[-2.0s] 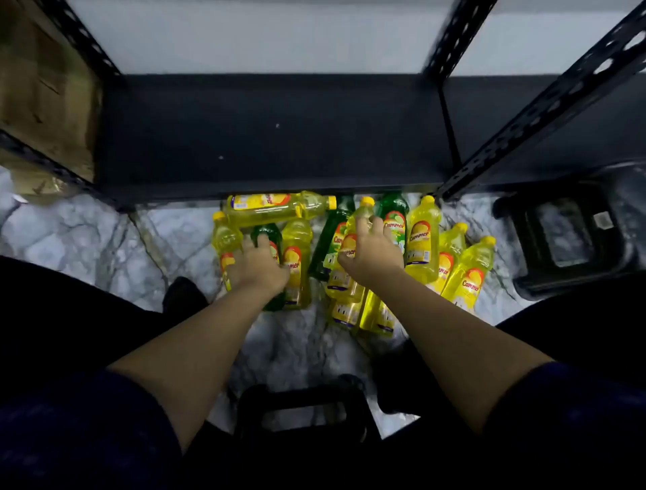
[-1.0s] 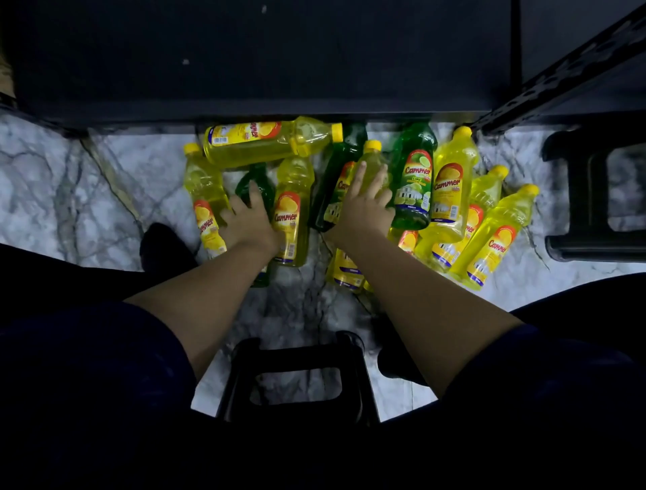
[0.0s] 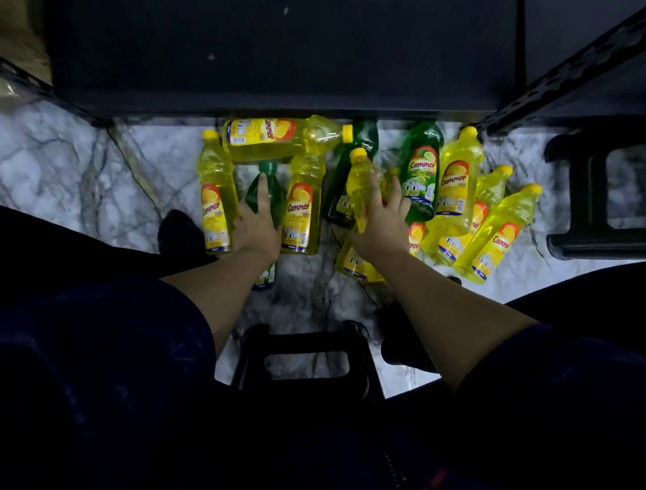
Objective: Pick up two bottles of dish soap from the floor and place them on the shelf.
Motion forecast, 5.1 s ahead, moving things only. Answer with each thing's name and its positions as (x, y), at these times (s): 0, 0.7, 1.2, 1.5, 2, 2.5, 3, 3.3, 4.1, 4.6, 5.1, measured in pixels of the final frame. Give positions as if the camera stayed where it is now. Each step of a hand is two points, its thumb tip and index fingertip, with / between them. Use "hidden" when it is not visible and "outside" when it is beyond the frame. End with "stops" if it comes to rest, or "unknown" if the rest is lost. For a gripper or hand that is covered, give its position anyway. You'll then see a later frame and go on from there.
green dish soap bottle: (264, 224) (348, 22) hidden hidden hidden hidden hidden hidden hidden hidden hidden
yellow dish soap bottle: (367, 207) outside hidden hidden hidden hidden hidden hidden hidden hidden hidden
right hand: (355, 234)/(375, 170) (521, 89)/outside unknown

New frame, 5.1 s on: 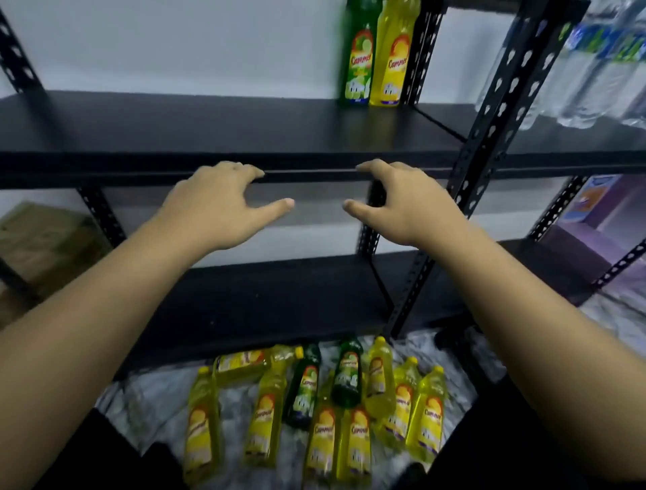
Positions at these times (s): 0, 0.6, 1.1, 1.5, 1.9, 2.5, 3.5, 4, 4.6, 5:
yellow dish soap bottle: (266, 412) (266, 412) (266, 412) (270, 409) (268, 413) (261, 446) (353, 17) (368, 33) (366, 32) (361, 37)
green dish soap bottle: (349, 372) (349, 372) (349, 372) (342, 364) (344, 367) (340, 379) (442, 44) (426, 39) (413, 37) (415, 40)
left hand: (297, 198)/(264, 168) (268, 400)/(246, 392) (274, 425)/(257, 420) (281, 410)/(260, 386) (282, 413)/(253, 386) (277, 451)/(255, 396) (370, 51)/outside (381, 51)/outside (378, 64)/(344, 20) (348, 129)/(335, 129)
right hand: (348, 199)/(360, 162) (305, 396)/(318, 368) (321, 398)/(330, 382) (327, 375)/(349, 355) (328, 377)/(351, 346) (327, 395)/(350, 349) (405, 77)/outside (401, 59)/(458, 7) (390, 66)/(432, 27) (389, 125)/(399, 115)

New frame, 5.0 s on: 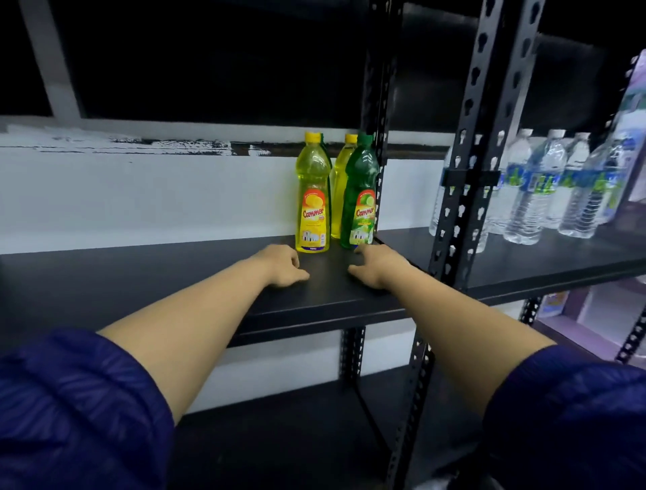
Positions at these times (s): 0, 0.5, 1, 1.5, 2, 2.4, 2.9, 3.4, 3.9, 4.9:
yellow dish soap bottle: outside outside outside outside outside outside outside outside (257, 439) (319, 208)
yellow dish soap bottle: outside outside outside outside outside outside outside outside (395, 382) (379, 208)
left hand: (308, 274)/(296, 273) (277, 409)/(251, 396) outside outside outside outside outside outside (299, 415)/(242, 321) (339, 198)/(309, 151)
right hand: (349, 266)/(358, 253) (328, 362)/(334, 340) outside outside outside outside outside outside (368, 349)/(427, 270) (364, 195)/(395, 153)

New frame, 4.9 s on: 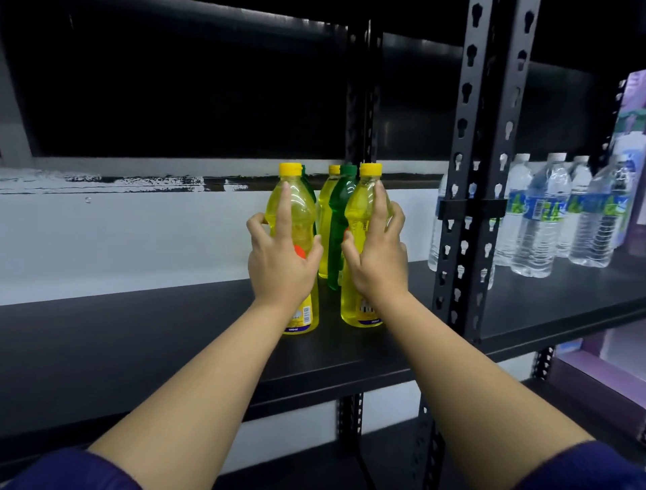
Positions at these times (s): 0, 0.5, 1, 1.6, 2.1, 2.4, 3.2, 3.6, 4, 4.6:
yellow dish soap bottle: (294, 250) (304, 240) (307, 240) (313, 237) stops
yellow dish soap bottle: (365, 247) (356, 238) (356, 237) (356, 234) (358, 240) stops
left hand: (319, 236)/(280, 184) (315, 221)/(293, 189) (320, 231)/(271, 221) (324, 232)/(287, 227) (285, 392)/(264, 379) outside outside outside outside outside
right hand: (348, 231)/(381, 183) (341, 226)/(369, 191) (345, 234)/(372, 199) (347, 248)/(373, 212) (347, 370)/(359, 348) outside outside outside outside outside

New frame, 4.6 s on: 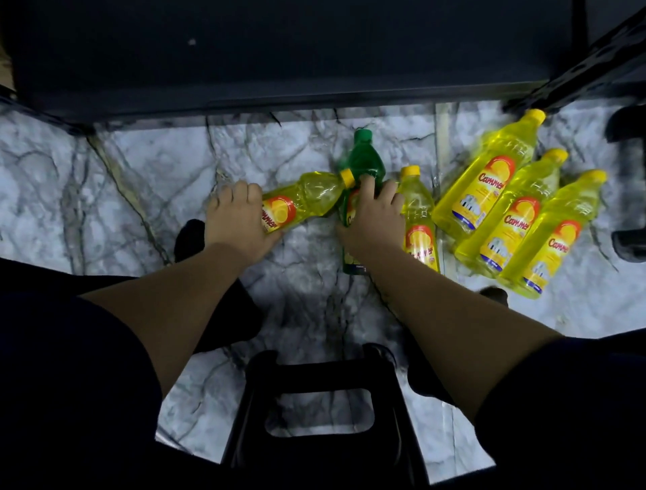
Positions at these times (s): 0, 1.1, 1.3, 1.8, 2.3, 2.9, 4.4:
green dish soap bottle: (361, 200) (363, 203) (367, 199) (523, 151) hidden hidden hidden
left hand: (283, 231)/(249, 200) (303, 202)/(280, 146) (309, 191)/(275, 131) (372, 124)/outside unknown
right hand: (340, 225)/(368, 182) (341, 192)/(365, 130) (341, 189)/(369, 116) (449, 88)/outside unknown

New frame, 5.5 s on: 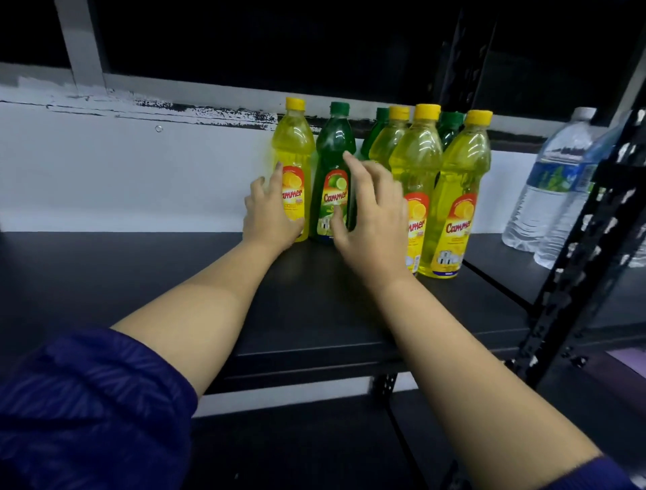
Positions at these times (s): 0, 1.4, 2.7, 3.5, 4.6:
yellow dish soap bottle: (292, 170) (302, 211) hidden hidden hidden
left hand: (301, 220)/(277, 161) (341, 389)/(334, 374) outside outside outside
right hand: (342, 207)/(356, 153) (423, 372)/(422, 347) outside outside outside

